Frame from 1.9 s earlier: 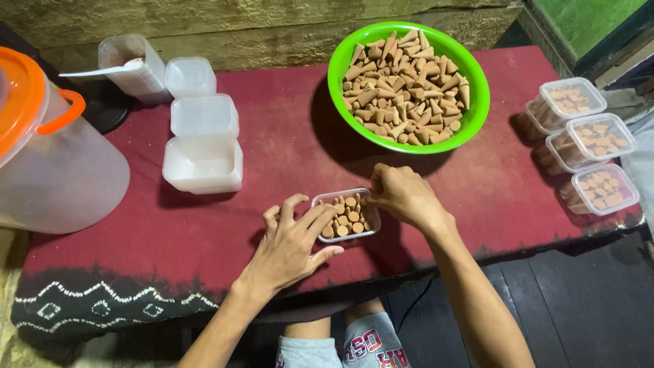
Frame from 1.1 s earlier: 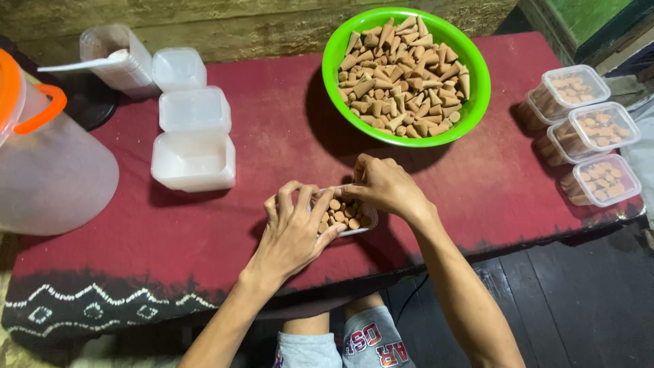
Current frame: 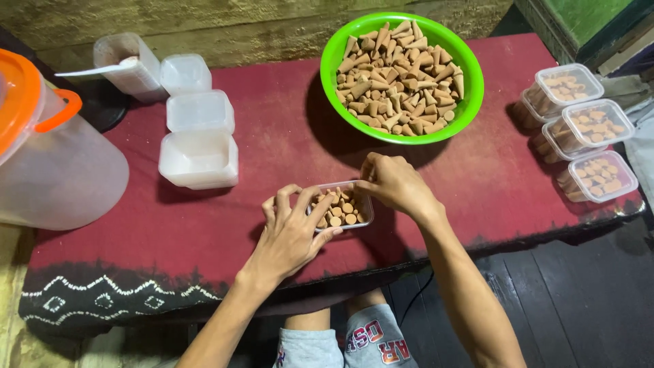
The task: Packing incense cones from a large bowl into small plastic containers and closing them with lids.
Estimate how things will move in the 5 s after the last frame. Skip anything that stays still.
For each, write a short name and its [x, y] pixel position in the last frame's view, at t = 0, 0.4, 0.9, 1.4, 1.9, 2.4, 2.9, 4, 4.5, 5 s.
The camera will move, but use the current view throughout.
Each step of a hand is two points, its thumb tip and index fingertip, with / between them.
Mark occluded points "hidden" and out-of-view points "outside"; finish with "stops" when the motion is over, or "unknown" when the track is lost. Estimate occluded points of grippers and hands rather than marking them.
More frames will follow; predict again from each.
left hand: [338, 231]/[331, 200] [334, 238]/[325, 199] [336, 227]/[325, 196] [332, 232]/[321, 207] [333, 233]/[322, 206] [333, 229]/[324, 200] [320, 223]/[316, 197] [333, 251]/[334, 226] [330, 254]/[331, 223] [334, 250]/[335, 227]
right hand: [354, 190]/[365, 182] [341, 196]/[355, 185] [343, 190]/[354, 183] [336, 200]/[348, 185] [339, 197]/[340, 193] [340, 195]/[340, 191] [366, 191]/[364, 182] [358, 223]/[360, 194] [351, 220]/[356, 199] [349, 220]/[353, 200]

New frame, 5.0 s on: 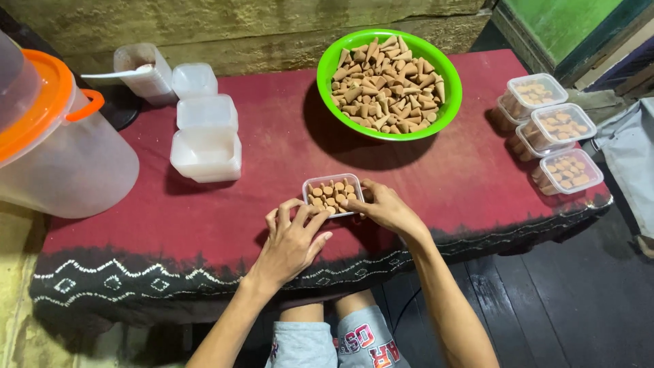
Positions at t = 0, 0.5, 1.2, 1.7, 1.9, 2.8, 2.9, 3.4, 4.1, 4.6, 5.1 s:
left hand: [328, 234]/[330, 214] [314, 228]/[306, 197] [305, 197]/[308, 185] [299, 188]/[306, 181] [299, 189]/[306, 181] [324, 205]/[316, 184] [329, 206]/[318, 185] [323, 198]/[317, 192] [331, 195]/[316, 191] [327, 184]/[314, 189] [317, 181]/[310, 182]
right hand: [342, 206]/[346, 191] [348, 193]/[345, 187] [354, 185]/[348, 197] [355, 185]/[347, 185] [354, 189]/[347, 186] [347, 206]/[345, 188] [347, 205]/[348, 189] [352, 193]/[347, 184] [357, 180]/[353, 188] [346, 175]/[348, 183] [334, 180]/[348, 179]

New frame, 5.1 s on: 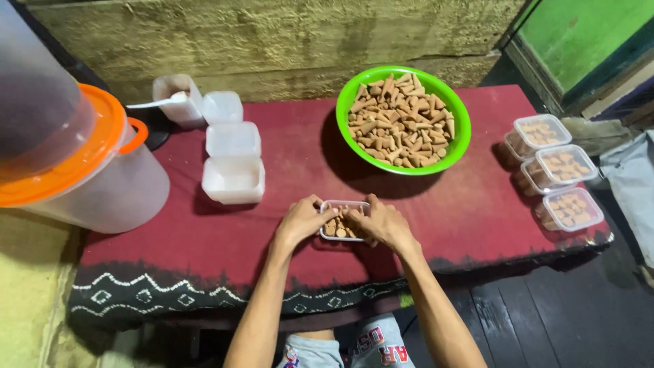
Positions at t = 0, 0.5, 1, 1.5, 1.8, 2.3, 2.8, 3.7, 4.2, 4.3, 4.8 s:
left hand: [332, 210]/[325, 209] [336, 203]/[323, 208] [328, 202]/[323, 212] [327, 211]/[322, 213] [331, 221]/[323, 213] [340, 222]/[325, 216] [336, 216]/[327, 211] [331, 214]/[325, 205] [328, 212]/[330, 215] [327, 217]/[330, 214] [336, 221]/[331, 216]
right hand: [349, 211]/[361, 208] [341, 202]/[356, 207] [346, 204]/[361, 206] [342, 206]/[359, 206] [355, 220]/[358, 217] [349, 225]/[360, 221] [363, 221]/[363, 208] [357, 207]/[359, 213] [365, 219]/[357, 210] stops

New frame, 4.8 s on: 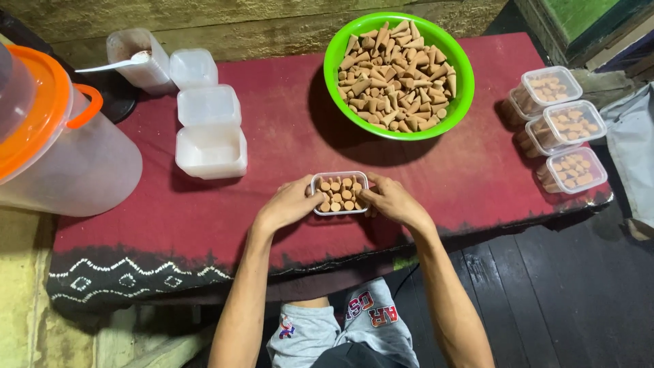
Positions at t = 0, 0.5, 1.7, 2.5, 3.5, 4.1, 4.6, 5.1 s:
left hand: [329, 194]/[323, 187] [339, 194]/[321, 185] [337, 182]/[320, 183] [325, 184]/[318, 184] [330, 178]/[318, 180] [321, 185]/[314, 182] [328, 182]/[318, 185] [330, 181]/[319, 184]
right hand: [359, 192]/[354, 190] [350, 194]/[352, 186] [343, 184]/[354, 185] [333, 180]/[351, 180] [337, 181]/[355, 177] [351, 177]/[354, 172] [351, 181]/[351, 174] [344, 187]/[346, 184]

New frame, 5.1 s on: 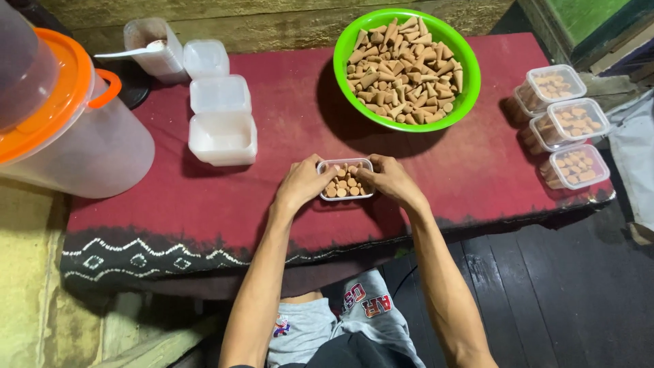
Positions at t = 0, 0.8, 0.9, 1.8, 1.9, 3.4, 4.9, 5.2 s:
left hand: [338, 169]/[326, 174] [333, 170]/[327, 170] [333, 172]/[327, 171] [337, 182]/[325, 178] [336, 181]/[324, 174] [328, 189]/[311, 161] [191, 107]/[186, 90] [189, 96]/[183, 86]
right hand: [351, 175]/[353, 173] [343, 172]/[354, 173] [342, 174]/[354, 173] [358, 178]/[354, 170] [351, 185]/[354, 177] [346, 191]/[357, 167] [241, 95]/[250, 103] [238, 92]/[243, 84]

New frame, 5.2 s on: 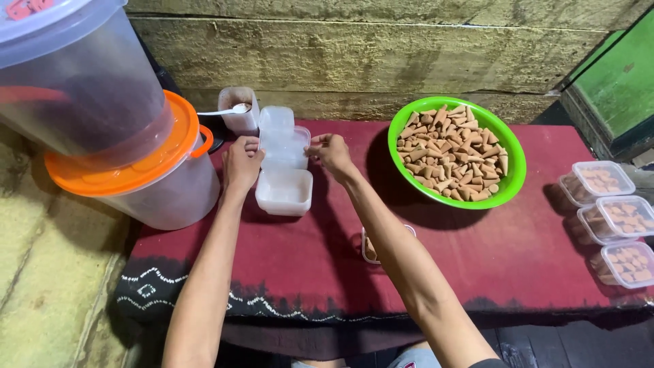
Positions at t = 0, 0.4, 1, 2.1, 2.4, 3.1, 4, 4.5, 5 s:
clear plastic lid: [284, 144] [315, 136] [405, 234] [399, 243] [396, 245] [396, 250] [396, 242] stops
left hand: [262, 152]/[258, 142] [279, 139]/[280, 134] [373, 227]/[378, 211] [372, 228]/[373, 225] [379, 218]/[376, 220] [393, 227]/[389, 229] [371, 220]/[368, 234] [373, 235]/[368, 222] [379, 252]/[377, 217]
right hand: [303, 152]/[307, 145] [336, 142]/[333, 137] [425, 226]/[420, 214] [417, 228]/[409, 222] [415, 227]/[412, 227] [400, 233]/[405, 237] [417, 229]/[420, 241] [422, 247]/[419, 226] [419, 261]/[415, 223]

